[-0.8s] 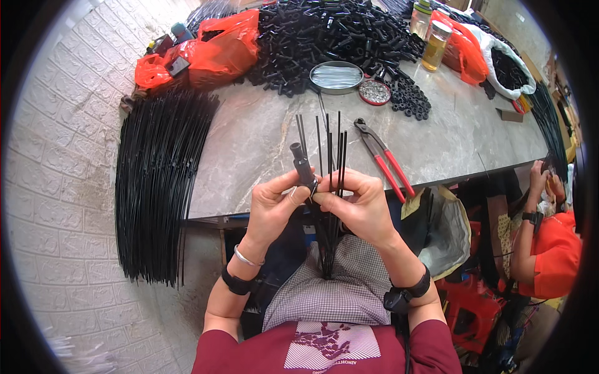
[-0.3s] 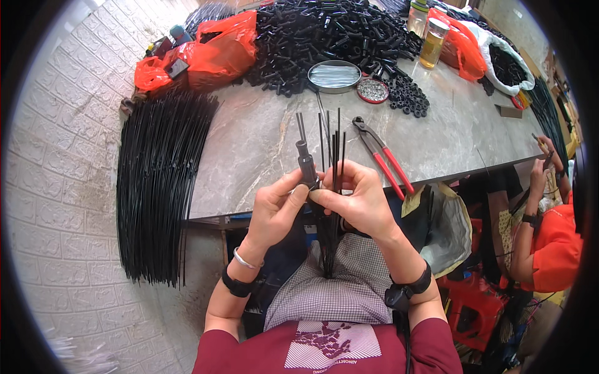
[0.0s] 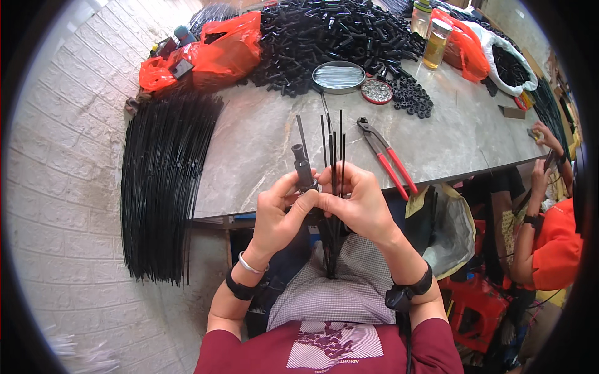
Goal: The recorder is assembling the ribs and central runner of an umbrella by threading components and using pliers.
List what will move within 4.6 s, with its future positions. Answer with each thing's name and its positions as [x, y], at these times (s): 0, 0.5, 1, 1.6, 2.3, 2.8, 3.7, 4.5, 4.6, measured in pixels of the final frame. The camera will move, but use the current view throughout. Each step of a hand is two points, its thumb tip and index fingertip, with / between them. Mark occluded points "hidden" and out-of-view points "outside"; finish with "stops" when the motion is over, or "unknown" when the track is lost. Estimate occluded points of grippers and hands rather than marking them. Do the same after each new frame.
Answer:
black umbrella rib and runner assembly: [325, 206] [311, 212] [312, 214] [312, 216] [322, 228] [339, 219] [327, 209] [310, 204] [308, 204]
left hand: [314, 195]/[312, 170] [296, 208]/[301, 184] [299, 209]/[302, 183] [302, 215]/[303, 193] [325, 243]/[329, 218] [322, 208]/[310, 171] [317, 202]/[317, 177] [302, 200]/[304, 179] [299, 200]/[302, 179]
right hand: [315, 196]/[322, 186] [312, 205]/[312, 202] [312, 209]/[312, 204] [306, 210]/[323, 181] [331, 250]/[314, 246] [333, 228]/[324, 221] [329, 208]/[331, 181] [317, 202]/[316, 185] [312, 201]/[313, 184]

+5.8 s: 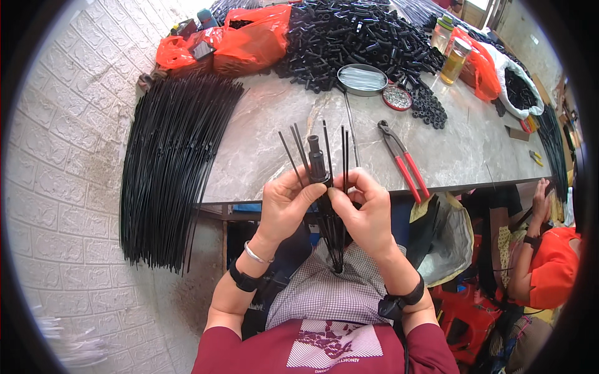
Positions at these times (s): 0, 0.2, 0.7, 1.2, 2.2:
right hand: [333, 191]/[335, 180] [336, 192]/[338, 183] [332, 195]/[336, 187] [327, 196]/[335, 187] [331, 209]/[334, 197]

